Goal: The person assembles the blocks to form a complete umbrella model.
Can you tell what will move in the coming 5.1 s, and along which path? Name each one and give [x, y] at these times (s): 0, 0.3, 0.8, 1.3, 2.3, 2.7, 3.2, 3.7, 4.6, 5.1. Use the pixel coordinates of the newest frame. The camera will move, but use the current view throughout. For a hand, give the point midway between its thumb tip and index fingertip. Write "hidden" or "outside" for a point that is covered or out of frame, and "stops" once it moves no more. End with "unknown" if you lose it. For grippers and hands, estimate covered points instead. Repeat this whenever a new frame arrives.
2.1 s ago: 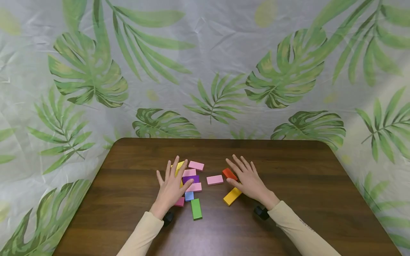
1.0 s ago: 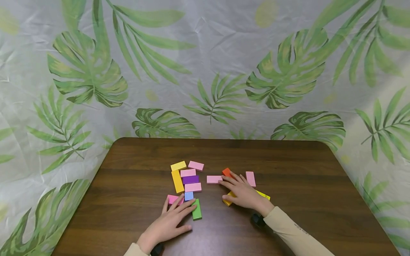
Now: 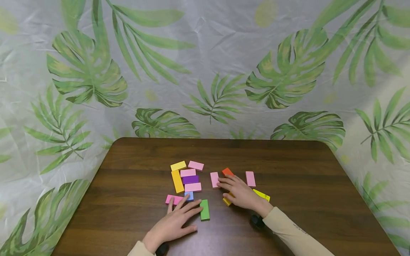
green block: [204, 210] [207, 209] [211, 205] hidden hidden [213, 206] stops
light pink block: [196, 166] [196, 166] [196, 166] [196, 166] [196, 166] [196, 166] [196, 166] [198, 166] [207, 170] [210, 171]

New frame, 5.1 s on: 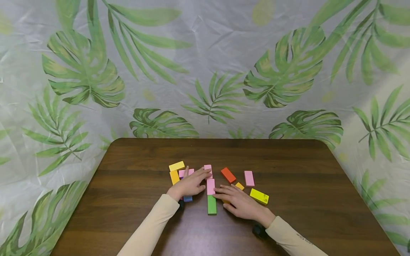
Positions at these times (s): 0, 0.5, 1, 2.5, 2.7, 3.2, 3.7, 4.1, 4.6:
long orange-yellow block: [239, 186] [239, 186] [239, 186] [239, 186] [239, 186] [231, 194] [230, 195] [229, 193] [229, 186]
red block: [228, 175] [228, 175] [228, 175] [238, 172] [242, 172] stops
light pink block: [249, 178] [249, 178] [249, 178] [254, 175] [258, 175] stops

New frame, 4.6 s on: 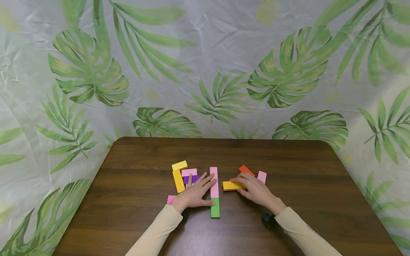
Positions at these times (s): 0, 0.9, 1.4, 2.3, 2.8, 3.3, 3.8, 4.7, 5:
long orange-yellow block: [233, 186] [230, 173] [225, 167] stops
long orange-yellow block: [179, 181] [179, 181] [179, 181] [179, 181] [179, 181] [179, 181] [179, 181] [176, 185] [173, 188]
light pink block: [189, 172] [189, 172] [189, 172] [189, 172] [189, 172] [189, 172] [189, 172] [185, 174] [179, 176]
right hand: [236, 184] [232, 173] [229, 166] stops

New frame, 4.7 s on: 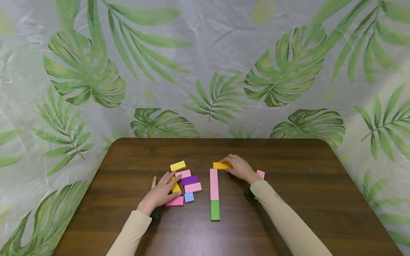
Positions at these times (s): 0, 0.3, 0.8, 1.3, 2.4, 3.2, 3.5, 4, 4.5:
long orange-yellow block: [174, 186] [171, 188] [169, 192] [169, 192] [184, 177] [200, 166] [203, 164] stops
left hand: [184, 184] [179, 187] [172, 191] [171, 191] [187, 177] [202, 166] [204, 163] [205, 163] [207, 165]

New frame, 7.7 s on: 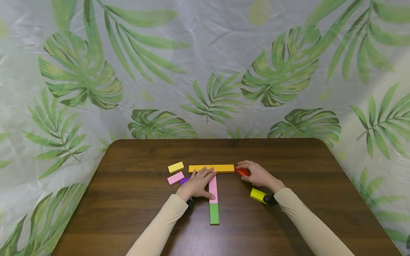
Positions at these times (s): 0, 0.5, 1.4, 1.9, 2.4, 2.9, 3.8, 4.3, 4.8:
red block: [243, 172] [243, 172] [240, 166] [238, 164] stops
right hand: [241, 171] [242, 172] [241, 164] [240, 162] [239, 162] [238, 162] [247, 164] [253, 171] [254, 175]

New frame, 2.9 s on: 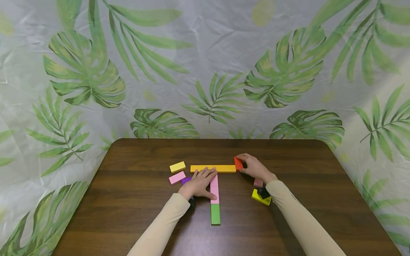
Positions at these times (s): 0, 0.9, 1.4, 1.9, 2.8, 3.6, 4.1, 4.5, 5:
light pink block: [258, 183] [258, 183] [258, 183] [259, 178] [252, 170] [251, 169] [249, 163] [245, 158] [240, 154]
right hand: [240, 163] [249, 165] [255, 172] [256, 176] [250, 169] [250, 168] [248, 161] [244, 157] [240, 153]

